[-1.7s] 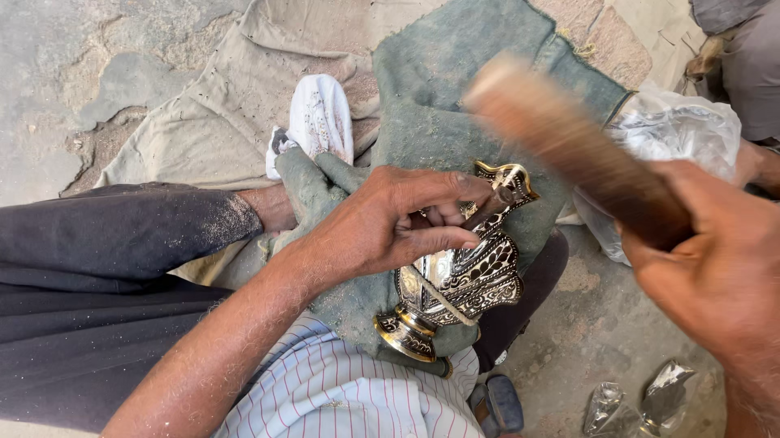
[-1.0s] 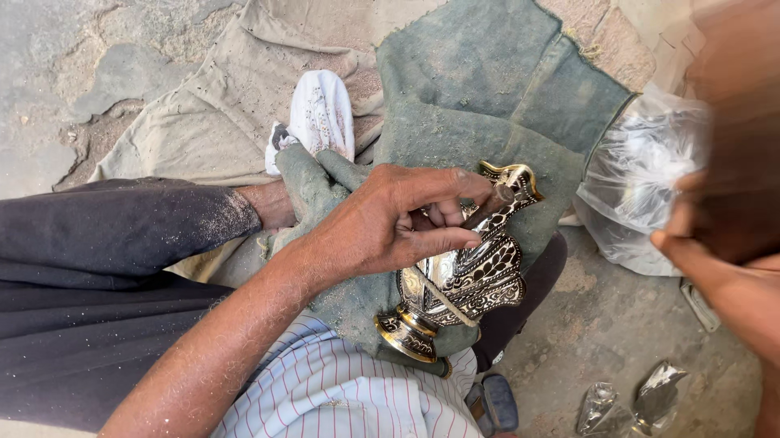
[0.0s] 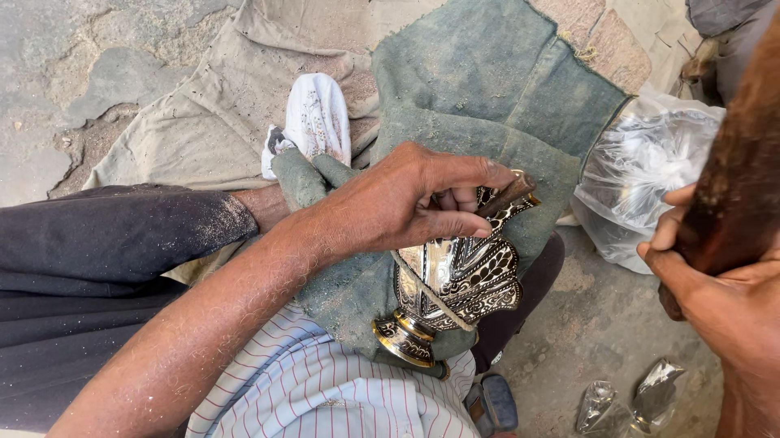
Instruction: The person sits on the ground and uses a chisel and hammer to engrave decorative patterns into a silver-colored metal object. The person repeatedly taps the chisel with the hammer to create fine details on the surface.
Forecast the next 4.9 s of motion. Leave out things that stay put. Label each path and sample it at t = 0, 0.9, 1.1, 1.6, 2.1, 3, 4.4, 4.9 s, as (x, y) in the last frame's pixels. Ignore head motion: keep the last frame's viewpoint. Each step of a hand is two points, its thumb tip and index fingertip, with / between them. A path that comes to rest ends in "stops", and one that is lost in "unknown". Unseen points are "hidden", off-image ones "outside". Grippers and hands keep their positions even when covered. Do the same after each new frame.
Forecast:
wooden mallet stick: (737, 164) (668, 134) (592, 165) (647, 153) (720, 167) (656, 159) (675, 152) (700, 141)
small metal chisel: (502, 200) (495, 191) (498, 188) (492, 186) (498, 185) (484, 180) (498, 173) (502, 173)
left hand: (487, 236)/(515, 178) (490, 228)/(511, 175) (485, 228)/(505, 175) (485, 226)/(507, 171) (483, 226)/(505, 170) (483, 211)/(503, 162) (485, 211)/(506, 161) (488, 209)/(515, 155)
right hand: (647, 241)/(664, 210) (633, 207)/(643, 177) (638, 222)/(649, 198) (629, 209)/(633, 178) (635, 209)/(649, 175) (679, 236)/(693, 219) (675, 242)/(689, 230) (678, 241)/(685, 209)

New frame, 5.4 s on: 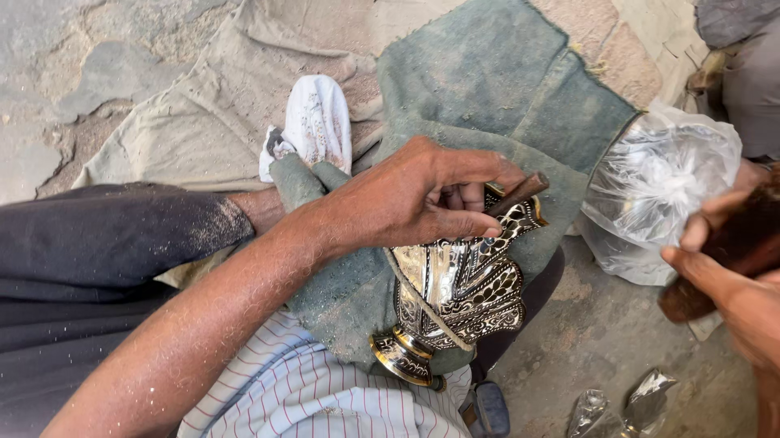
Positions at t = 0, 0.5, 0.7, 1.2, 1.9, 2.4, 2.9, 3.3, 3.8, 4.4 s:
wooden mallet stick: (737, 243) (739, 273) (688, 169) (673, 179) (723, 302) (724, 254) (622, 98) (621, 68) (697, 69) (576, 112)
small metal chisel: (514, 197) (511, 193) (502, 191) (511, 200) (521, 215) (449, 186) (432, 182) (440, 183) stops
left hand: (497, 232)/(526, 175) (495, 231)/(515, 179) (489, 233)/(505, 179) (496, 239)/(522, 185) (500, 249)/(536, 194) (457, 224)/(451, 183) (448, 220)/(432, 192) (452, 222)/(440, 177) (452, 219)/(443, 176) (453, 219)/(447, 177)
right hand: (677, 238)/(692, 214) (682, 247)/(697, 242) (685, 235)/(707, 220) (677, 260)/(694, 253) (707, 280)/(737, 286) (667, 266)/(693, 250) (689, 178)/(682, 147) (687, 156)/(663, 128) (698, 174)/(646, 142) (663, 170)/(640, 136)

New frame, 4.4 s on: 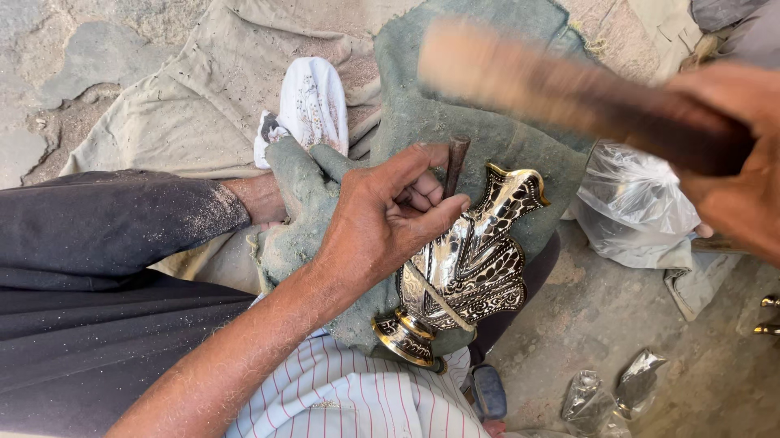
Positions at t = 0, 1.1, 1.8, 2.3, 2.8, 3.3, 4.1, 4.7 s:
wooden mallet stick: (585, 97) (763, 86) (626, 170) (749, 255) (701, 180) (647, 207) (739, 185) (686, 203)
small metal chisel: (455, 168) (455, 177) (467, 183) (505, 187) (507, 200) (514, 194) (520, 216) (519, 213)
left hand: (463, 206)/(457, 163) (469, 211)/(455, 180) (473, 219)/(467, 183) (495, 229)/(519, 163) (517, 240)/(545, 181) (501, 233)/(519, 182) (500, 252)/(533, 196) (502, 250)/(532, 193)
right hand: (672, 157)/(651, 122) (668, 155)/(656, 129) (667, 185)/(663, 161) (688, 236)/(688, 220) (685, 240)/(687, 228) (691, 244)/(694, 233) (697, 287)/(704, 249) (686, 272)/(703, 244)

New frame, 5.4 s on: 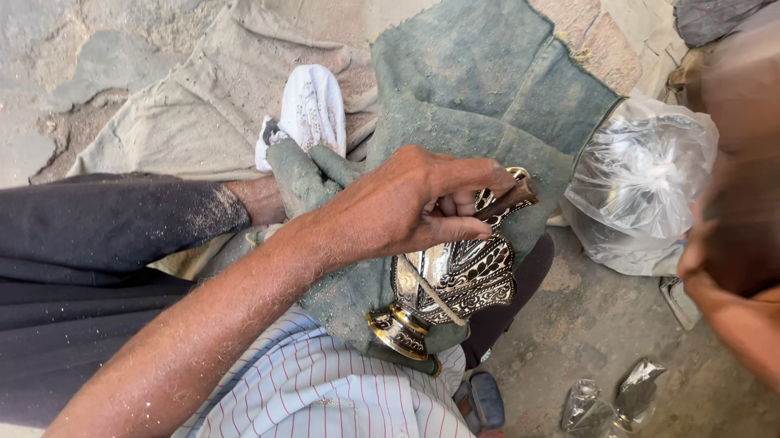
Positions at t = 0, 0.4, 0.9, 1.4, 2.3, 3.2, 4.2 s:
wooden mallet stick: (743, 170) (662, 188) (640, 190) (654, 185) (718, 267) (757, 217) (685, 148)
small metal chisel: (503, 202) (503, 200) (500, 196) (500, 200) (496, 200) (479, 198) (474, 210)
left hand: (483, 241)/(507, 188) (491, 238)/(515, 183) (486, 234)/(515, 177) (488, 238)/(511, 186) (481, 239)/(500, 187) (471, 239)/(491, 179) (469, 251)/(483, 201)
right hand: (689, 262)/(698, 252) (691, 258)/(699, 248) (690, 250)/(704, 247) (684, 246)/(680, 234) (677, 238)/(691, 241) (699, 235)/(711, 253) (692, 231)/(703, 233)

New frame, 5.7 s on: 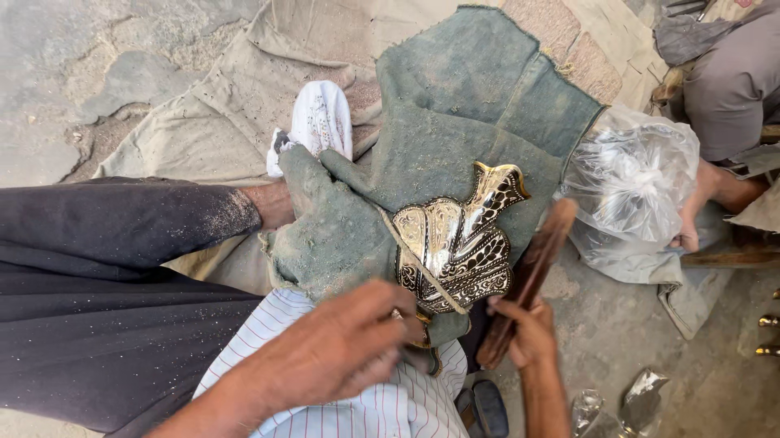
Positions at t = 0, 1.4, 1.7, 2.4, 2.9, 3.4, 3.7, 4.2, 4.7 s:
wooden mallet stick: (528, 282) (511, 283) (516, 288) (685, 242) (617, 157) (689, 163) (600, 212) (683, 170) (705, 190)
small metal chisel: (400, 316) (439, 331) (458, 217) (495, 168) (507, 169) (512, 171) (516, 177) (519, 182) (522, 187)
engraved silver metal vase: (453, 251) (439, 268) stops
left hand: (382, 354)/(407, 331) (454, 353)/(467, 330) (462, 259)/(460, 226) (495, 209)/(499, 159) (502, 206)/(514, 151) (504, 207)/(519, 159) (505, 213)/(523, 163) (507, 219)/(529, 166) (504, 222)/(534, 166)
right hand: (497, 299)/(510, 280) (486, 292)/(490, 283) (491, 296)/(494, 285) (620, 256)/(638, 232) (670, 235)/(652, 209) (657, 252)/(645, 234) (649, 252)/(643, 231) (658, 262)/(652, 234) (658, 270)/(667, 243)

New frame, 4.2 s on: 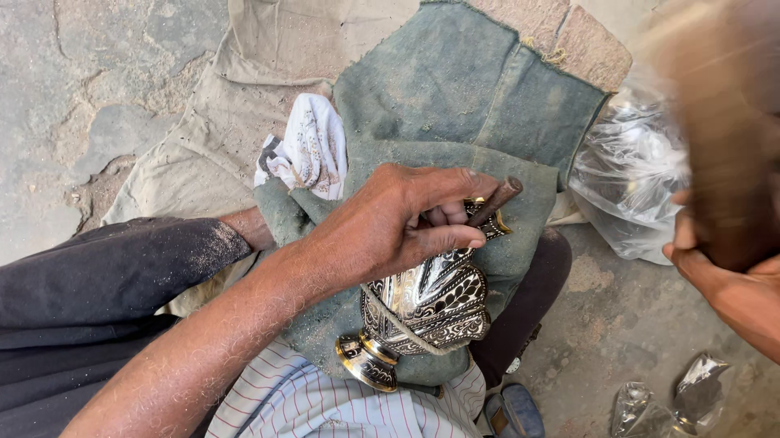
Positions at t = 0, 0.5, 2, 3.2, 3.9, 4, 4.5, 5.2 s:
wooden mallet stick: (719, 140) (750, 162) (650, 177) outside (676, 342) (736, 334) outside outside
small metal chisel: (492, 203) (495, 211) (463, 193) (506, 240) (520, 255) stops
left hand: (482, 248)/(503, 183) (478, 253)/(507, 185) (464, 233)/(468, 180) (483, 268)/(533, 219) (479, 280)/(540, 245) (480, 283)/(541, 250) (487, 285)/(550, 251) (485, 281)/(545, 245)
right hand: (690, 253)/(682, 220) (691, 261)/(701, 229) (732, 209)/(728, 164) (685, 358)/(760, 314) (637, 404)/(669, 359) (638, 396)/(671, 363) (635, 419)/(671, 385) (667, 409)/(703, 403)

